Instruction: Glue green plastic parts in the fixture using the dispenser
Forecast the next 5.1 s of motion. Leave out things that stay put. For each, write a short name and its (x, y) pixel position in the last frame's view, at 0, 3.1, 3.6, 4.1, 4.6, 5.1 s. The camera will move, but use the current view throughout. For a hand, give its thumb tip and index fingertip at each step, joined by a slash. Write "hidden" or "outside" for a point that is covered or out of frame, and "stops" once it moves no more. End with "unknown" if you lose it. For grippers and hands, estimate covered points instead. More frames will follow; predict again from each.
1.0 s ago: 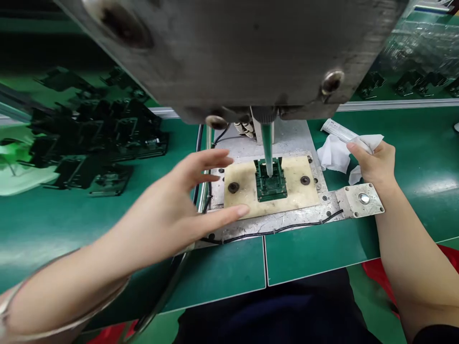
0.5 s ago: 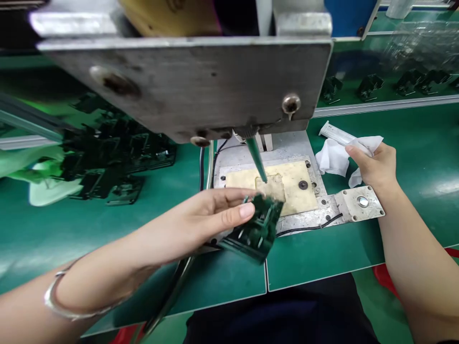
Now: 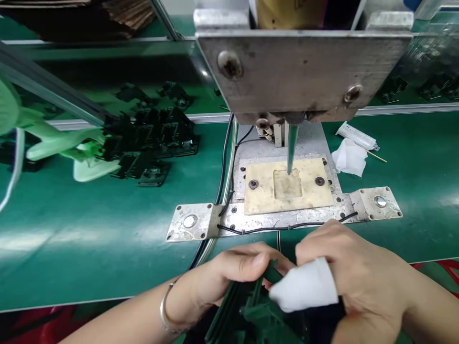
white wiping cloth: (305, 287) (401, 143) (395, 142) (396, 142) (393, 144) (367, 175)
right hand: outside/(316, 305) (385, 141)/(382, 145) (382, 140)/(378, 142) (381, 141)/(378, 141) (377, 141)/(374, 143) (370, 204)/(351, 189)

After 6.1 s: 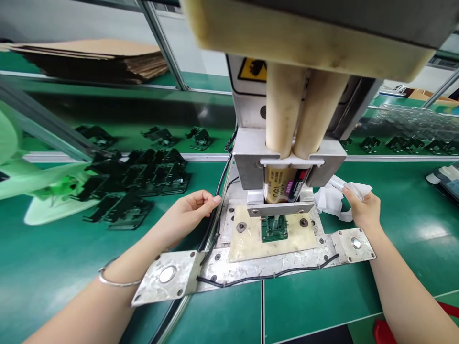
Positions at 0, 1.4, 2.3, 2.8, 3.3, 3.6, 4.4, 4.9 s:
white wiping cloth: (358, 192) (359, 192) (361, 190) (362, 190) (363, 191) (361, 190) (338, 257) outside
green plastic part: (274, 226) (274, 226) (274, 226) (274, 226) (274, 226) (274, 226) (267, 293) (281, 322)

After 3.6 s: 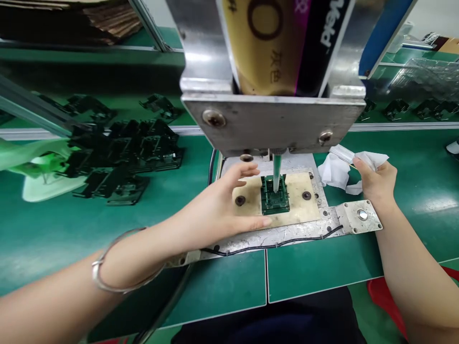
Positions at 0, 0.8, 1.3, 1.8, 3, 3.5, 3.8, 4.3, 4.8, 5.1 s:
white wiping cloth: (371, 161) (341, 228) (305, 311) (310, 292) (369, 168) (368, 168) (370, 166) (372, 166) (353, 176) (352, 189)
green plastic part: (275, 195) (266, 263) (280, 290) (275, 279) hidden hidden hidden hidden hidden hidden
green plastic part: hidden hidden hidden hidden hidden hidden hidden (273, 213) (274, 198) (274, 198)
left hand: (270, 218)/(259, 169) (264, 287)/(257, 235) (273, 331)/(261, 278) (266, 315)/(255, 267) unknown

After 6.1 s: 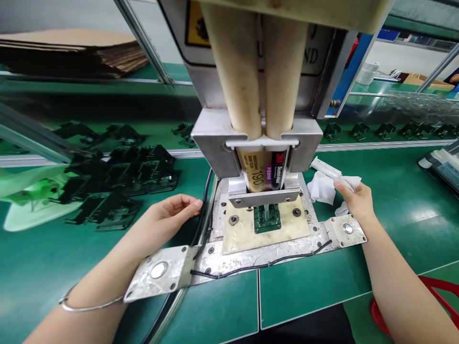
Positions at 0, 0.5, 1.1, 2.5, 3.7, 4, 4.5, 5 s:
white wiping cloth: (349, 184) (347, 184) (347, 185) hidden (350, 184) (350, 184) (360, 184) (271, 333)
green plastic part: (267, 218) (267, 218) (267, 218) (267, 218) (267, 218) (259, 243) (230, 336) outside
left hand: (207, 202)/(199, 208) (207, 202)/(199, 209) (206, 202)/(199, 210) (210, 204)/(198, 209) (241, 232)/(232, 191) unknown

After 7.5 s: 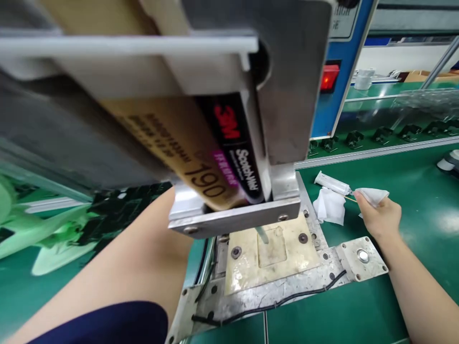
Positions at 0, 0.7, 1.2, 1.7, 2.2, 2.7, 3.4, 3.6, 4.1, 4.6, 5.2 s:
white wiping cloth: (372, 197) (369, 196) (372, 195) (352, 219) (349, 222) (354, 204) stops
green plastic part: hidden hidden (270, 262) (272, 246) stops
right hand: (355, 193)/(356, 195) (353, 192)/(353, 193) (356, 192)/(356, 193) (348, 238)/(345, 229) (346, 247)/(340, 231) (340, 205)/(341, 205) (340, 205)/(343, 208) stops

